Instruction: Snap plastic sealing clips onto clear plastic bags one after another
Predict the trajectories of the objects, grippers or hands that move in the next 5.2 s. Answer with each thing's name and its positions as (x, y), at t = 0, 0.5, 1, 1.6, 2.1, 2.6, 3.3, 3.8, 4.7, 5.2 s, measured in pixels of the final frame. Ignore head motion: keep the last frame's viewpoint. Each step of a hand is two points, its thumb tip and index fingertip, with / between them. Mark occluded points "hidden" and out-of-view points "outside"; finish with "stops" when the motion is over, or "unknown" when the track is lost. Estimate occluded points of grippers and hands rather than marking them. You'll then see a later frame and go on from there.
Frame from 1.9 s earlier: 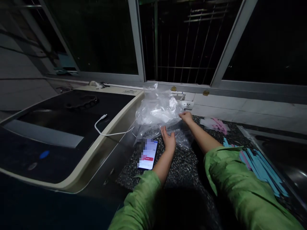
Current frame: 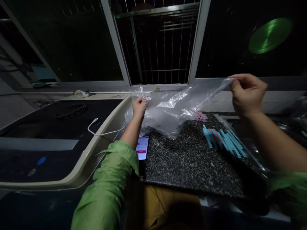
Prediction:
clear plastic bag with white label: (175, 107) (203, 151) (192, 176) (190, 170) (187, 168) (186, 166) (186, 166) (183, 148) (181, 160) (180, 161)
left hand: (147, 98)/(147, 96) (168, 124)/(171, 122) (164, 151)/(168, 150) (163, 148)/(168, 144) (168, 151)/(167, 143) (163, 161)/(164, 156) (162, 159)/(162, 162) (158, 131)/(158, 132) (169, 192)/(176, 180) (186, 199)/(186, 195)
right hand: (230, 77)/(226, 78) (272, 165)/(268, 163) (256, 222)/(245, 215) (237, 183)/(228, 177) (207, 157)/(204, 153) (219, 164)/(215, 160) (216, 165)/(215, 167) (216, 135)/(217, 138) (218, 160)/(217, 161) (197, 185)/(193, 179)

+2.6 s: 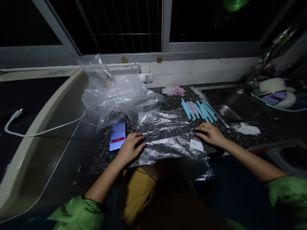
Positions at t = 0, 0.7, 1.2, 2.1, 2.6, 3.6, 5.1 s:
clear plastic bag with white label: (169, 142) (169, 142) (164, 126) (164, 137) (163, 138) (169, 147) (163, 129)
left hand: (145, 143)/(145, 139) (143, 142)/(144, 145) (132, 113)/(133, 114) (155, 170)/(160, 158) (171, 170)/(172, 166) (147, 158)/(153, 149) (142, 135)/(140, 132)
right hand: (197, 133)/(193, 130) (194, 134)/(193, 136) (194, 106)/(195, 109) (195, 129)/(195, 131) (180, 156)/(176, 151) (196, 153)/(190, 152) (181, 135)/(183, 139)

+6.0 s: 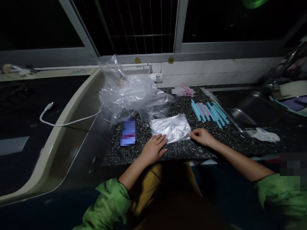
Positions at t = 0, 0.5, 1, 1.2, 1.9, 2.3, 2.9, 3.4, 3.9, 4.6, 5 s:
clear plastic bag with white label: (171, 129) (173, 129) (171, 129) (173, 129) (173, 129) (171, 130) (170, 131) (167, 142) (172, 151) (172, 146) (171, 138)
left hand: (166, 150)/(168, 140) (168, 149)/(171, 139) (174, 151)/(176, 139) (173, 149)/(174, 138) (168, 143)/(169, 140) (167, 146)/(168, 143) (162, 146)/(163, 145) (171, 159)/(170, 163) (169, 152)/(170, 146) (156, 160)/(164, 146) (163, 146)/(163, 148)
right hand: (188, 135)/(194, 140) (192, 132)/(194, 134) (188, 129)/(186, 127) (186, 123)/(185, 121) (195, 140)/(195, 140) (192, 138)/(192, 140) (193, 142)/(193, 142) (181, 150)/(178, 148) (185, 148)/(183, 148) (188, 143)/(184, 145) (184, 141)/(187, 145)

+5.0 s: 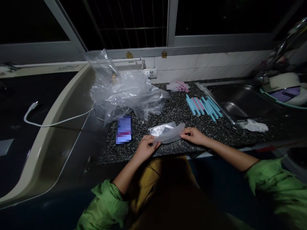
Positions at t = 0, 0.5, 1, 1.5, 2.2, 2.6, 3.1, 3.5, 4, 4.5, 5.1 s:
clear plastic bag with white label: (166, 133) (165, 132) (165, 132) (164, 133) (167, 134) (166, 139) (159, 131) (154, 133) (155, 128) (150, 124) (161, 128)
left hand: (159, 142)/(159, 144) (156, 135)/(154, 143) (162, 140)/(168, 136) (162, 143)/(167, 139) (166, 127)/(164, 124) (165, 130)/(162, 128) (156, 121)/(153, 123) (154, 115)/(153, 117) (149, 113)/(149, 115) (141, 110)/(142, 112) (162, 125)/(159, 127)
right hand: (180, 136)/(182, 140) (180, 133)/(182, 138) (179, 134)/(182, 136) (177, 136)/(175, 134) (175, 132)/(173, 128) (175, 132)/(172, 127) (168, 118)/(169, 120) (162, 118)/(163, 119) (158, 125)/(161, 128) (158, 131)/(165, 131) (165, 115)/(166, 118)

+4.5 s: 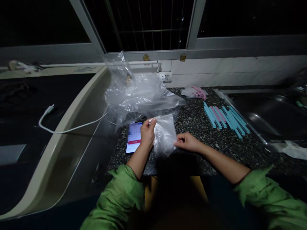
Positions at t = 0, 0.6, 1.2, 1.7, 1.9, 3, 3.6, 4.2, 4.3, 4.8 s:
clear plastic bag with white label: (164, 135) (177, 141) (173, 144) (172, 140) (171, 142) (160, 137) (166, 143) stops
blue sealing clip: (209, 116) (209, 116) (209, 116) (209, 112) (208, 113) (192, 114) (182, 118) (171, 127) (171, 127) (170, 130)
left hand: (156, 119)/(156, 120) (178, 138)/(174, 139) (174, 132)/(172, 132) (171, 129)/(169, 131) (171, 130)/(168, 132) (154, 128)/(153, 132) (166, 131)/(164, 133) stops
right hand: (173, 144)/(181, 144) (183, 126)/(183, 129) (180, 129)/(179, 131) (210, 121)/(217, 122) (209, 122)/(217, 123) (196, 122)/(200, 124) (190, 126)/(192, 125) (182, 131)/(183, 129) stops

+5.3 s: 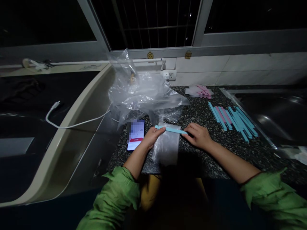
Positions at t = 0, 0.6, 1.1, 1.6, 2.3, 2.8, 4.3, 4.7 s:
right hand: (183, 134)/(183, 131) (173, 134)/(173, 130) (177, 133)/(177, 130) (177, 134)/(176, 131) (177, 135)/(176, 132) (178, 134)/(178, 131) stops

